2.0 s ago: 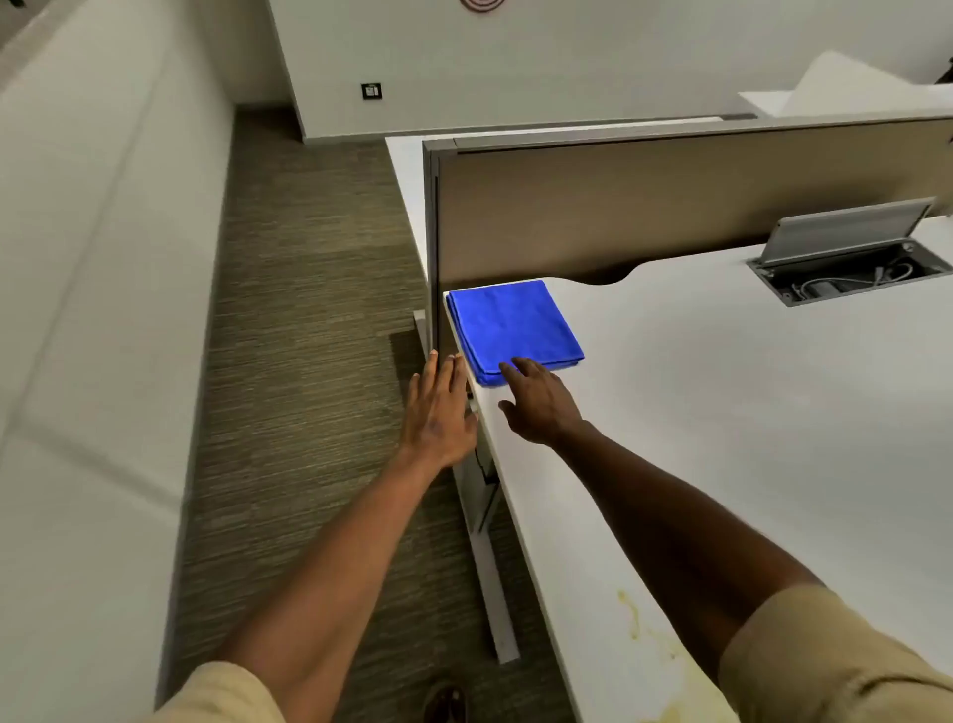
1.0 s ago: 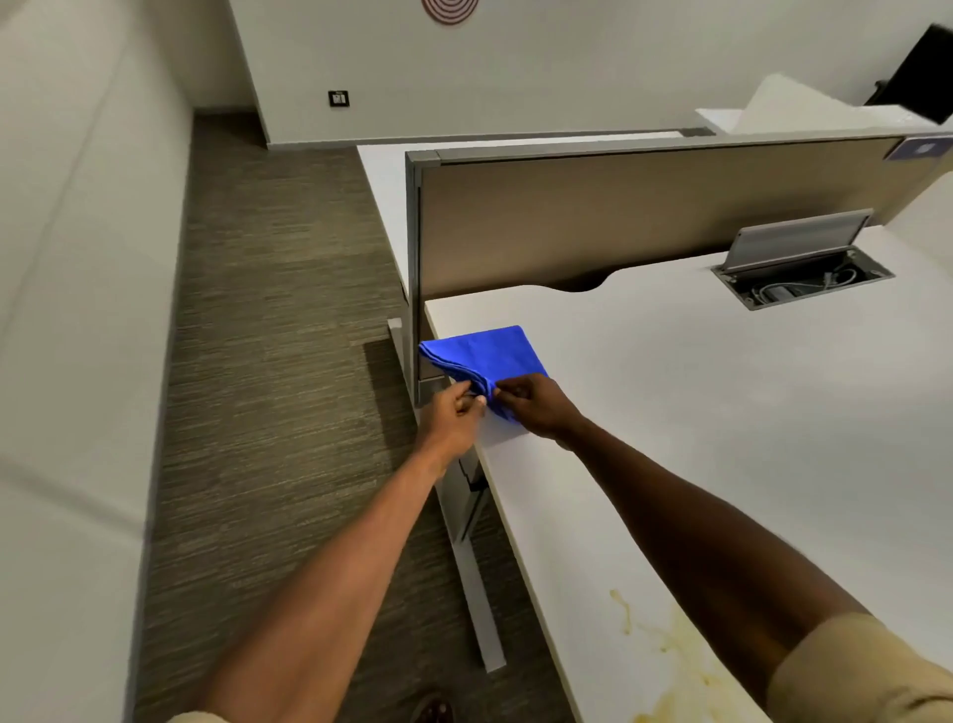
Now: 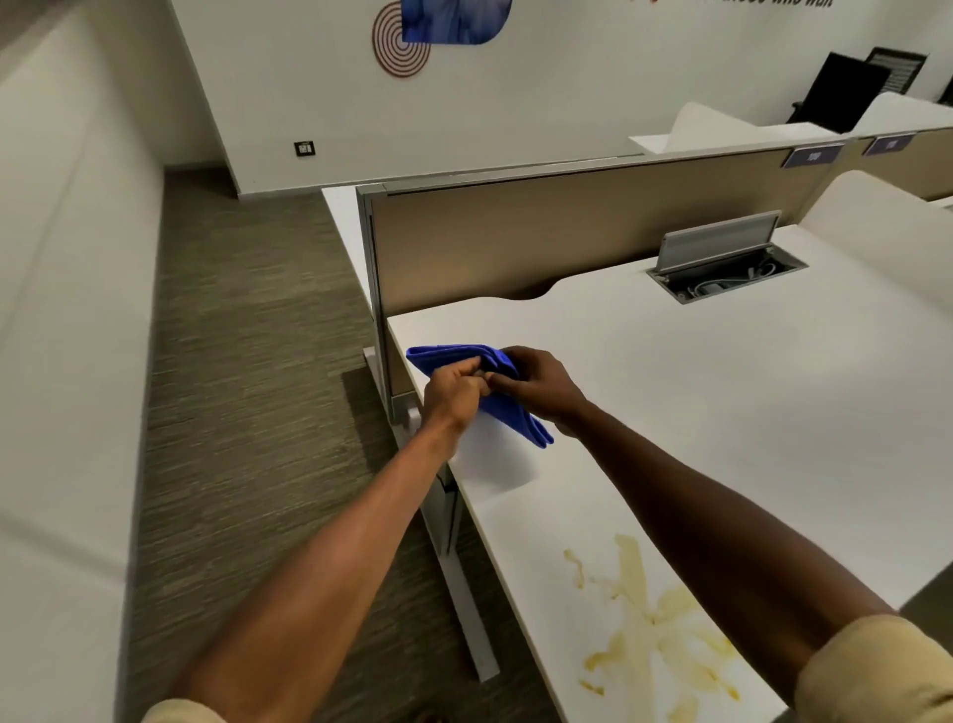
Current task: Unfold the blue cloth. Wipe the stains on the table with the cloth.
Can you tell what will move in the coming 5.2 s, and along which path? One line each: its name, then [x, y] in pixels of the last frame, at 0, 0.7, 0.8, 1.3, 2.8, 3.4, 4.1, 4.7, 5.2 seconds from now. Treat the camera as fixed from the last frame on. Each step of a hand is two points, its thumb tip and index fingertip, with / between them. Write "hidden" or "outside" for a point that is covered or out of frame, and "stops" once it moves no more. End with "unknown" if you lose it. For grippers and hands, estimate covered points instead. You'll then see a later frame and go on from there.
blue folded cloth: [488, 389] [621, 418] [645, 431] [735, 488] [755, 557] [737, 555] [717, 600] [682, 571] [668, 545]
left hand: [482, 387]/[500, 367] [551, 418]/[554, 405] [572, 420]/[578, 412] [658, 502]/[668, 493] [550, 549]/[531, 520] [555, 542]/[532, 501] [572, 547]/[534, 503] [569, 542]/[532, 500] [552, 541]/[530, 500]
right hand: [485, 374]/[489, 365] [663, 384]/[650, 383] [700, 394]/[685, 391] [795, 526]/[785, 508] [701, 565]/[693, 521] [689, 564]/[672, 516] [673, 631]/[647, 578] [639, 599]/[613, 552] [622, 556]/[607, 512]

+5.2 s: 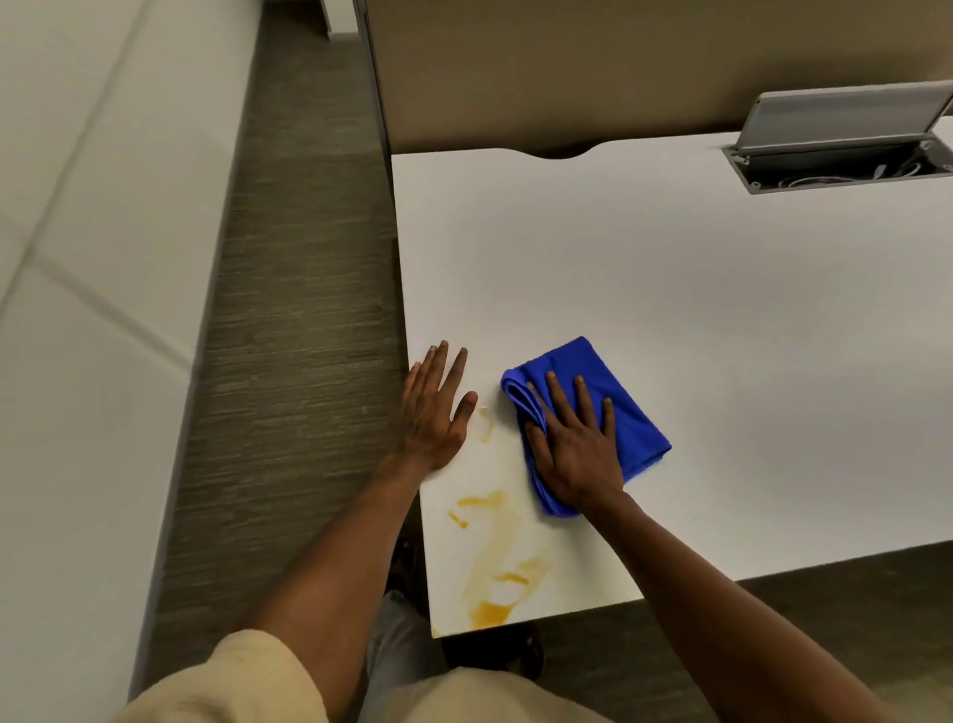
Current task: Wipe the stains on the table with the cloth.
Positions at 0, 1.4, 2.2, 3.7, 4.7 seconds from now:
blue folded cloth: [582, 425] [597, 534] [604, 546] [573, 513] [564, 447]
right hand: [534, 425]/[538, 383] [553, 549]/[548, 494] [573, 576]/[567, 513] [520, 523]/[531, 467] [517, 428]/[530, 401]

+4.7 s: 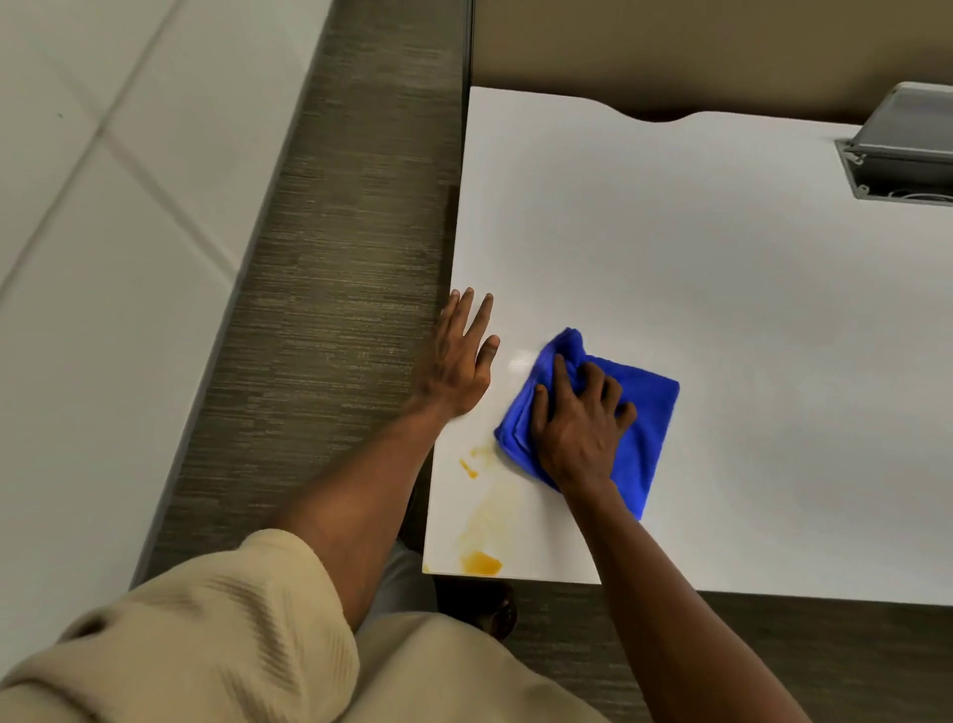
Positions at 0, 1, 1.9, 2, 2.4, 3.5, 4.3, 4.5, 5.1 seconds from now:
blue folded cloth: [590, 423] [552, 408] [582, 498] [609, 486] [538, 478] [552, 463] [540, 465] [549, 447] [651, 406]
left hand: [491, 336]/[484, 297] [492, 335]/[484, 298] [493, 338]/[485, 299] [495, 338]/[486, 299] [498, 340]/[489, 302] [513, 356]/[515, 316] [520, 363]/[529, 325] [518, 358]/[524, 318] [519, 359]/[520, 313]
right hand: [545, 394]/[564, 370] [497, 391]/[519, 349] [518, 494]/[533, 437] [546, 473]/[568, 421] [479, 472]/[508, 420] [503, 419]/[552, 396] [482, 438]/[520, 393] [493, 425]/[524, 381] [602, 383]/[627, 346]

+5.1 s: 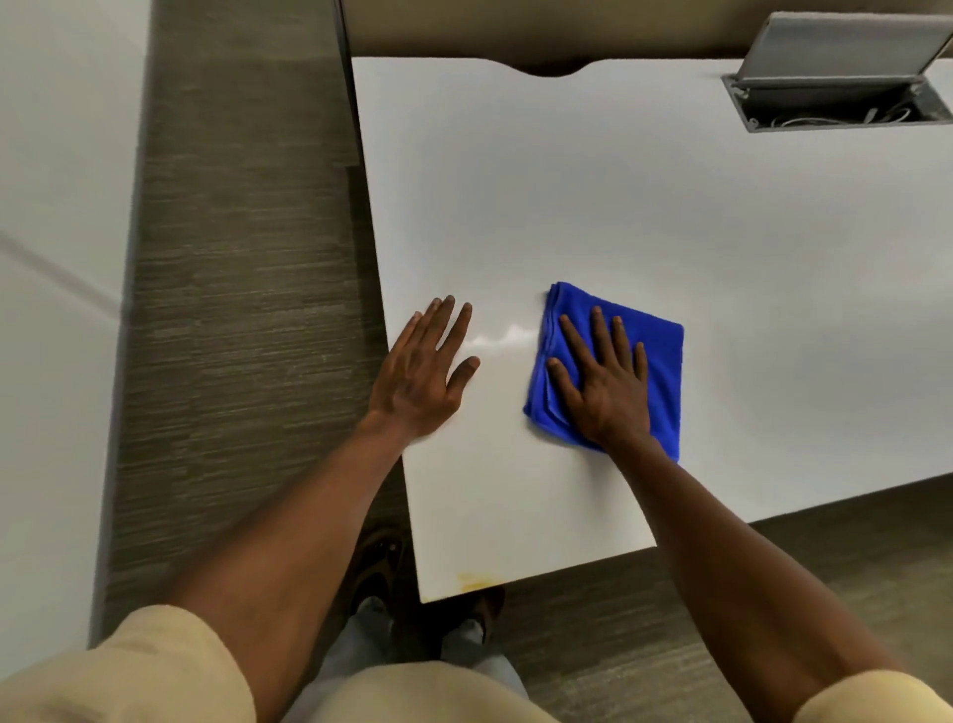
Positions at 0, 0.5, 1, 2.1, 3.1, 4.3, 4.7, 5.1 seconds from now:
blue folded cloth: [609, 374] [618, 496] [560, 337] [550, 399] [604, 353] [553, 426] [603, 353] [591, 412]
left hand: [471, 355]/[462, 306] [473, 354]/[461, 304] [472, 354]/[462, 305] [465, 353]/[446, 307] [460, 353]/[437, 306] stops
right hand: [559, 361]/[575, 318] [554, 492]/[567, 436] [503, 333]/[515, 286] [495, 414]/[507, 358] [552, 348]/[563, 304] [504, 441]/[507, 383] [541, 339]/[562, 299] [550, 405]/[535, 373]

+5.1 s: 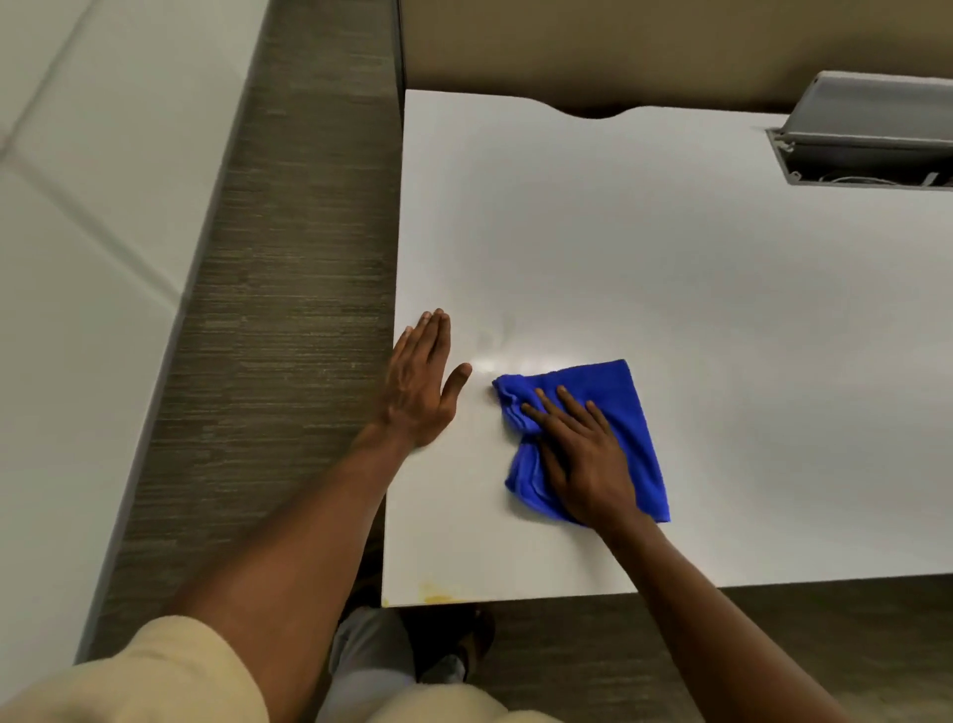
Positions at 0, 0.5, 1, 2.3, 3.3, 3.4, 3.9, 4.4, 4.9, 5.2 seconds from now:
blue folded cloth: [585, 441] [534, 407] [519, 375] [530, 370] [567, 516] [540, 538] [519, 562] [529, 574] [521, 573] [519, 552]
left hand: [463, 365]/[441, 320] [469, 371]/[437, 319] [469, 370]/[441, 319] [467, 369]/[447, 317] [487, 451]/[512, 394] [487, 451]/[510, 392] [484, 456]/[504, 392] stops
right hand: [544, 428]/[533, 395] [490, 405]/[477, 375] [474, 380]/[467, 347] [478, 352]/[490, 320] [508, 484]/[553, 448] [475, 523]/[512, 468] [452, 541]/[491, 481] [473, 545]/[502, 491] [464, 549]/[490, 489] [455, 531]/[480, 475]

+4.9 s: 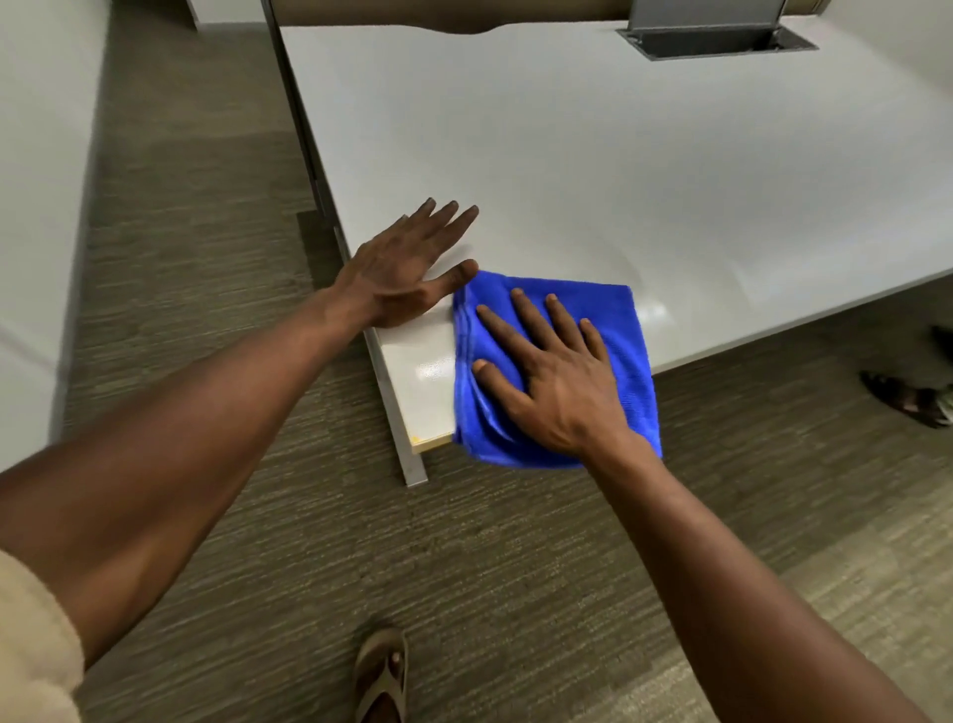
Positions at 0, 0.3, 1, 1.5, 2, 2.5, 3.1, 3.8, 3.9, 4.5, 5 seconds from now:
blue folded cloth: [552, 368] [543, 350] [583, 349] [559, 373] [543, 363] [543, 368] [527, 377] [525, 374] [530, 375] [526, 377] [518, 379]
right hand: [485, 359]/[491, 303] [469, 348]/[475, 294] [519, 346]/[511, 297] [508, 393]/[482, 334] [489, 417]/[488, 355] [486, 425]/[493, 365] [467, 440]/[477, 369] [476, 436]/[476, 374] [470, 442]/[476, 374] [474, 437]/[471, 379] [468, 432]/[469, 378]

